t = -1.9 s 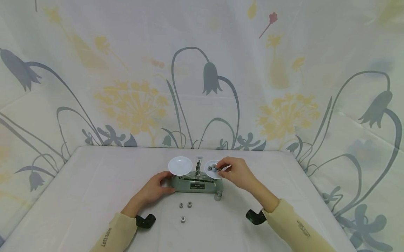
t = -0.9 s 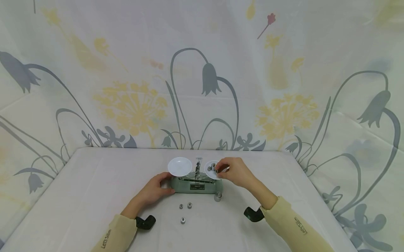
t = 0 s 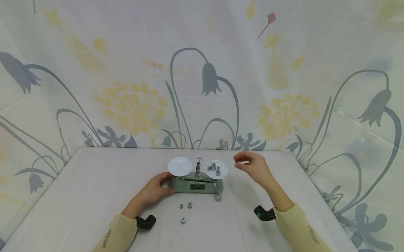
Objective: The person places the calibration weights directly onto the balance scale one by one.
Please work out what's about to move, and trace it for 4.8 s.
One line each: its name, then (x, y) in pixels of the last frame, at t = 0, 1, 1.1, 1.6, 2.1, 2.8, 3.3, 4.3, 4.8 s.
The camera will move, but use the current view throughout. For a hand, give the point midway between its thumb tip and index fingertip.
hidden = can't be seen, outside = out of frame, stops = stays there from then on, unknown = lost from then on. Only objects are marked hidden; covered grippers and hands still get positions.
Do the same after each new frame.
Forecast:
right hand: (235, 161) (226, 179) (224, 180) stops

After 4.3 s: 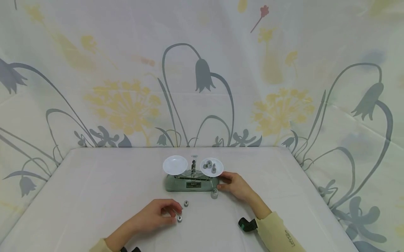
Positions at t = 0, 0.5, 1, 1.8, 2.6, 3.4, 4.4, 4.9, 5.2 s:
small steel calibration weight: (179, 218) (179, 218) (180, 219) (179, 221) (174, 211) (165, 189) (167, 168) (172, 163) (175, 163)
left hand: (182, 215) (183, 219) (184, 221) (183, 220) (177, 210) (168, 189) (171, 168) (176, 164) (178, 163)

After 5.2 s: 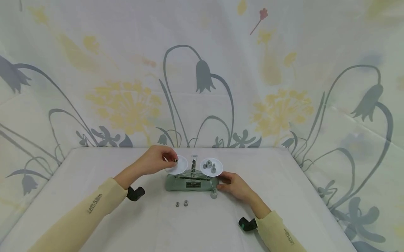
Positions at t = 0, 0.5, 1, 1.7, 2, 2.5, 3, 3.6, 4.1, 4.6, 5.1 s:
left hand: (178, 163) (180, 163) (179, 162) (161, 160) (154, 167) (155, 182) (165, 194) (178, 201) (181, 204) stops

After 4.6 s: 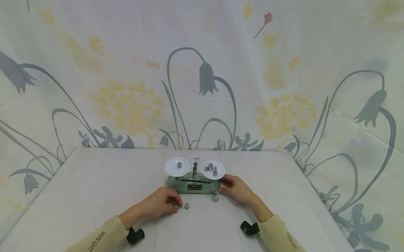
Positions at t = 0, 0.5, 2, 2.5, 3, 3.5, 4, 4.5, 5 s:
tiny steel calibration weight: (179, 207) (178, 207) (164, 191) (161, 178) (162, 170) (169, 168) (176, 169) (179, 171) (179, 171)
left hand: (182, 207) (182, 207) (167, 191) (164, 179) (166, 171) (173, 169) (180, 169) stops

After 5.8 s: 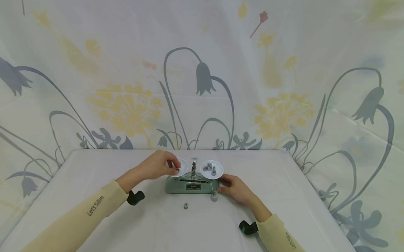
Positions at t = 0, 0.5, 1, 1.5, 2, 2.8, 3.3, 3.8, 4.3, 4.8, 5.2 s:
left hand: (180, 171) (174, 168) (163, 166) (156, 173) (161, 187) (186, 202) (190, 206) (189, 206) (189, 206) (188, 205) (186, 202)

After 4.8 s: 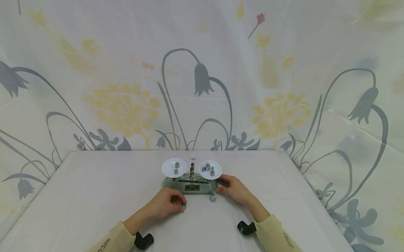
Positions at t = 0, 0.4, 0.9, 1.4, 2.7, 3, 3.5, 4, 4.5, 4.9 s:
small steel calibration weight: (184, 206) (182, 204) (175, 201) (167, 193) (163, 171) (167, 170) (172, 169) stops
left hand: (187, 205) (185, 203) (178, 199) (170, 191) (166, 170) (170, 170) (174, 170) stops

